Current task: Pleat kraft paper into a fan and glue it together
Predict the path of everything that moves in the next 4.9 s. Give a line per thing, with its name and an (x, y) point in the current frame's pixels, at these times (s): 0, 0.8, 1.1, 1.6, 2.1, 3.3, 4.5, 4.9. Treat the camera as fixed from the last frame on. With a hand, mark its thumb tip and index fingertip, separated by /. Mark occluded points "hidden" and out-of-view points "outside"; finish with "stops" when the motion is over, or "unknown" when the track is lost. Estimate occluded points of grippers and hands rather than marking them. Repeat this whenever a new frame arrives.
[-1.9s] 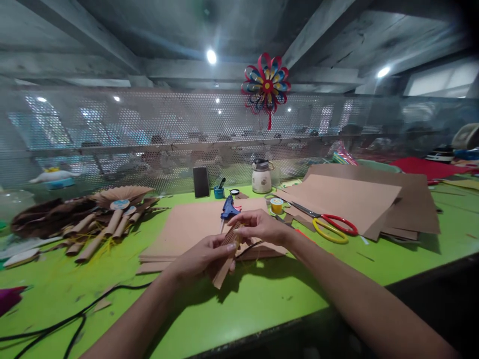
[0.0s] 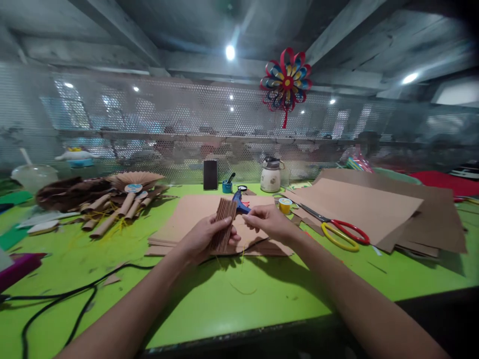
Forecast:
pleated kraft paper tied with yellow string: (223, 225) (228, 230) (237, 243) (226, 233) (233, 216) (219, 223) (227, 233) (229, 244)
left hand: (233, 220)/(233, 223) (237, 225)/(241, 230) (243, 239)/(244, 248) (223, 210)/(234, 226) (236, 218)/(243, 213) (229, 215)/(232, 223) (236, 226)/(241, 240) (239, 239)/(240, 256)
right hand: (242, 218)/(247, 226) (247, 216)/(242, 206) (248, 239)/(225, 226) (245, 243)/(239, 230) (231, 227)/(233, 233) (236, 219)/(237, 231) (239, 224)/(235, 225) (245, 236)/(233, 215)

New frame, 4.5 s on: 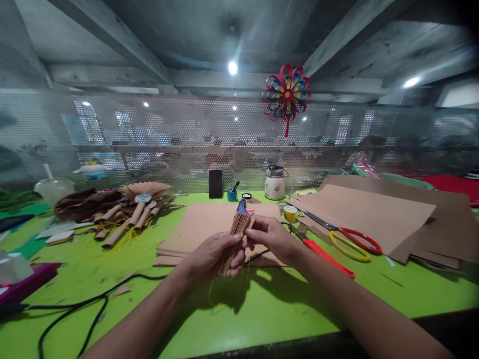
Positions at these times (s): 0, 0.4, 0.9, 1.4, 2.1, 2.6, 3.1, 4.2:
pleated kraft paper tied with yellow string: (234, 242) (235, 254) (246, 241) (245, 236) (244, 240) stops
left hand: (242, 236)/(248, 249) (246, 249)/(247, 266) (257, 245)/(251, 250) (248, 236)/(249, 248) (250, 237)/(246, 251) (254, 249)/(258, 247) (251, 266)/(262, 236) (250, 236)/(247, 252)
right hand: (246, 233)/(241, 234) (251, 246)/(239, 225) (257, 237)/(249, 227) (250, 238)/(243, 216) (246, 230)/(244, 226) (252, 225)/(250, 222) (254, 223)/(251, 219) (249, 222)/(248, 222)

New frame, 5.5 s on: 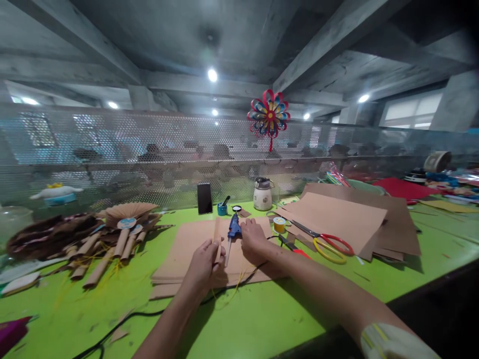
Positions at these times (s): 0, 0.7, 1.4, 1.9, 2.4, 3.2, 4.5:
pleated kraft paper tied with yellow string: (218, 243) (221, 242) (228, 244) (228, 245) (230, 248) (226, 247) (226, 245)
blue hot glue gun: (235, 228) (260, 220) (259, 232) (260, 231) (263, 230) (263, 227) (264, 226)
left hand: (223, 241)/(223, 245) (228, 242)/(227, 249) (234, 245)/(233, 257) (235, 246)/(234, 259) (235, 251)/(234, 262) (232, 249)/(232, 260) (228, 242)/(230, 256)
right hand: (244, 238)/(242, 230) (265, 217)/(253, 227) (262, 231)/(257, 243) (263, 230)/(258, 242) (266, 230)/(263, 242) (265, 229)/(262, 240) (265, 227)/(261, 237)

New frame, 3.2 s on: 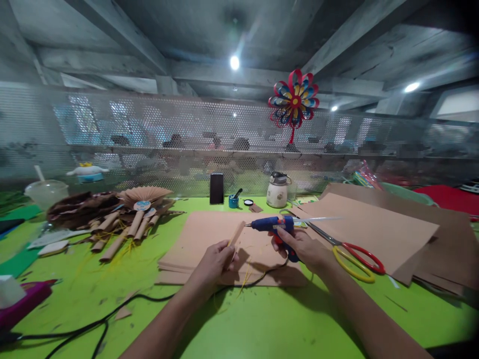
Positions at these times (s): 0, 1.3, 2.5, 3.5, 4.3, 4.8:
left hand: (239, 246)/(238, 257) (236, 239)/(236, 254) (239, 240)/(234, 254) (236, 237)/(233, 251) stops

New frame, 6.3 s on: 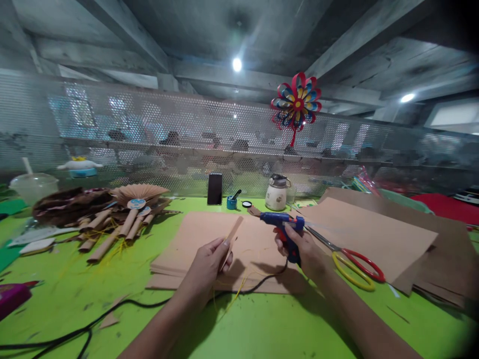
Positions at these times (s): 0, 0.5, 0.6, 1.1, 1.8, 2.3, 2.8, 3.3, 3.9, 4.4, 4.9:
blue hot glue gun: (284, 225) (282, 229) (279, 232) (280, 230) (278, 232) (283, 227) (273, 237) (272, 239) stops
right hand: (286, 228)/(276, 234) (284, 231)/(275, 239) (281, 234)/(272, 242) (279, 234)/(274, 245) (279, 234)/(274, 245) (282, 230)/(277, 240) (274, 241)/(271, 256) (273, 244)/(272, 259) (273, 244)/(278, 262) (274, 245)/(280, 262) (274, 249)/(282, 262)

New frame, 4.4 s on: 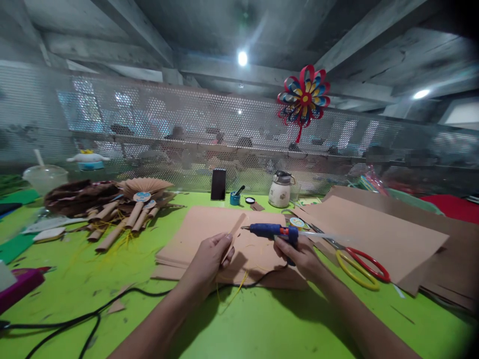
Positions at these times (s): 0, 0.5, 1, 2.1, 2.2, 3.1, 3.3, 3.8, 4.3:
blue hot glue gun: (277, 234) (276, 237) (276, 236) (273, 239) (273, 240) (270, 244) (271, 243) (274, 241) hidden
right hand: (277, 241)/(283, 258) (277, 244)/(284, 257) (276, 245)/(282, 258) (274, 246)/(280, 261) (274, 246)/(280, 261) (269, 252)/(273, 260) (271, 252)/(274, 259) (272, 250)/(277, 257) unknown

